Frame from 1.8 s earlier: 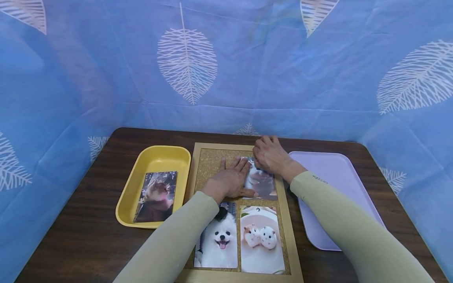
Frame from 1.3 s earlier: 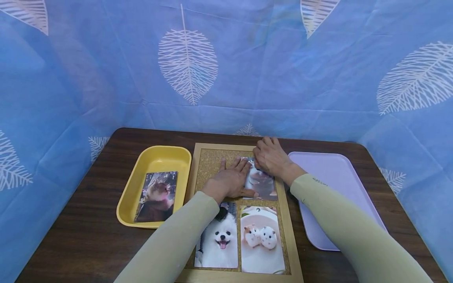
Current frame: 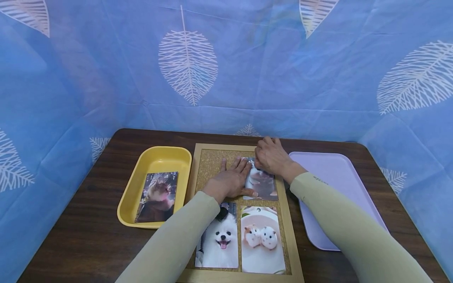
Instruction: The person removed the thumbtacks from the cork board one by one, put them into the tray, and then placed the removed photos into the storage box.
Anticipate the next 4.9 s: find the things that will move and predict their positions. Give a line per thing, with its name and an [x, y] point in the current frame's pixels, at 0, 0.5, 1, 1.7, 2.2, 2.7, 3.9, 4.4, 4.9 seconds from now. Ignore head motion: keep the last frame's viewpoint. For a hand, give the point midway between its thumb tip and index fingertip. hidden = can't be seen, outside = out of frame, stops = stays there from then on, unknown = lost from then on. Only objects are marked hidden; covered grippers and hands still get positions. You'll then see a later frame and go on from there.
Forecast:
right hand: [265, 160] [264, 159] [264, 159] [264, 159] [263, 158] [263, 157] [287, 154] [315, 165] [323, 171]

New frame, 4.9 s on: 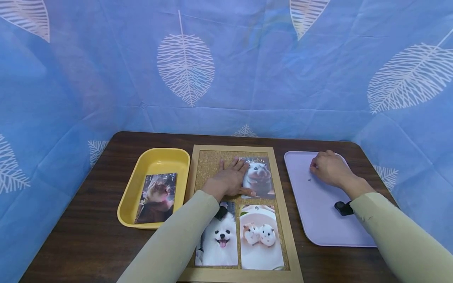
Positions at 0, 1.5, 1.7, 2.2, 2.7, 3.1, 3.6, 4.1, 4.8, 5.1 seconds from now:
photo of a crowned hamster: [256, 178] [256, 178] [256, 178] [256, 178] [256, 178] [257, 177] [259, 174] [260, 169] stops
right hand: [318, 169] [266, 159] [266, 161] [265, 163] [267, 159] [267, 158] [271, 156] [276, 150] stops

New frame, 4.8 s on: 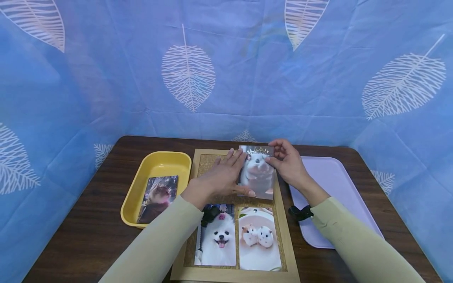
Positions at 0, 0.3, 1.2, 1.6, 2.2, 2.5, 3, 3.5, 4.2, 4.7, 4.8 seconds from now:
photo of a crowned hamster: [256, 171] [256, 171] [250, 173] [244, 173] [244, 171] [241, 170] [231, 170] [216, 171] [187, 174] [171, 176] [166, 178]
right hand: [273, 151] [274, 150] [267, 148] [258, 149] [253, 150] [254, 147] [250, 146] [235, 146] [206, 149] [193, 153] [188, 155]

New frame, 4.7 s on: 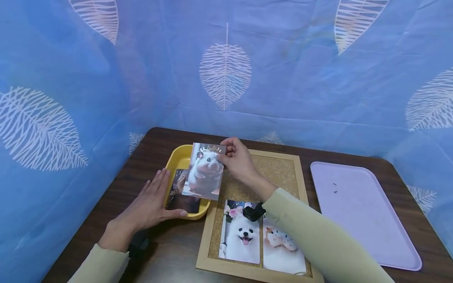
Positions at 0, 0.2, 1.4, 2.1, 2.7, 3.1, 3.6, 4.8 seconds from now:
photo of a crowned hamster: [205, 171] [200, 173] [186, 189] stops
right hand: [224, 150] [220, 152] [202, 170] [197, 178] [237, 159] [276, 160] [288, 174] [249, 197]

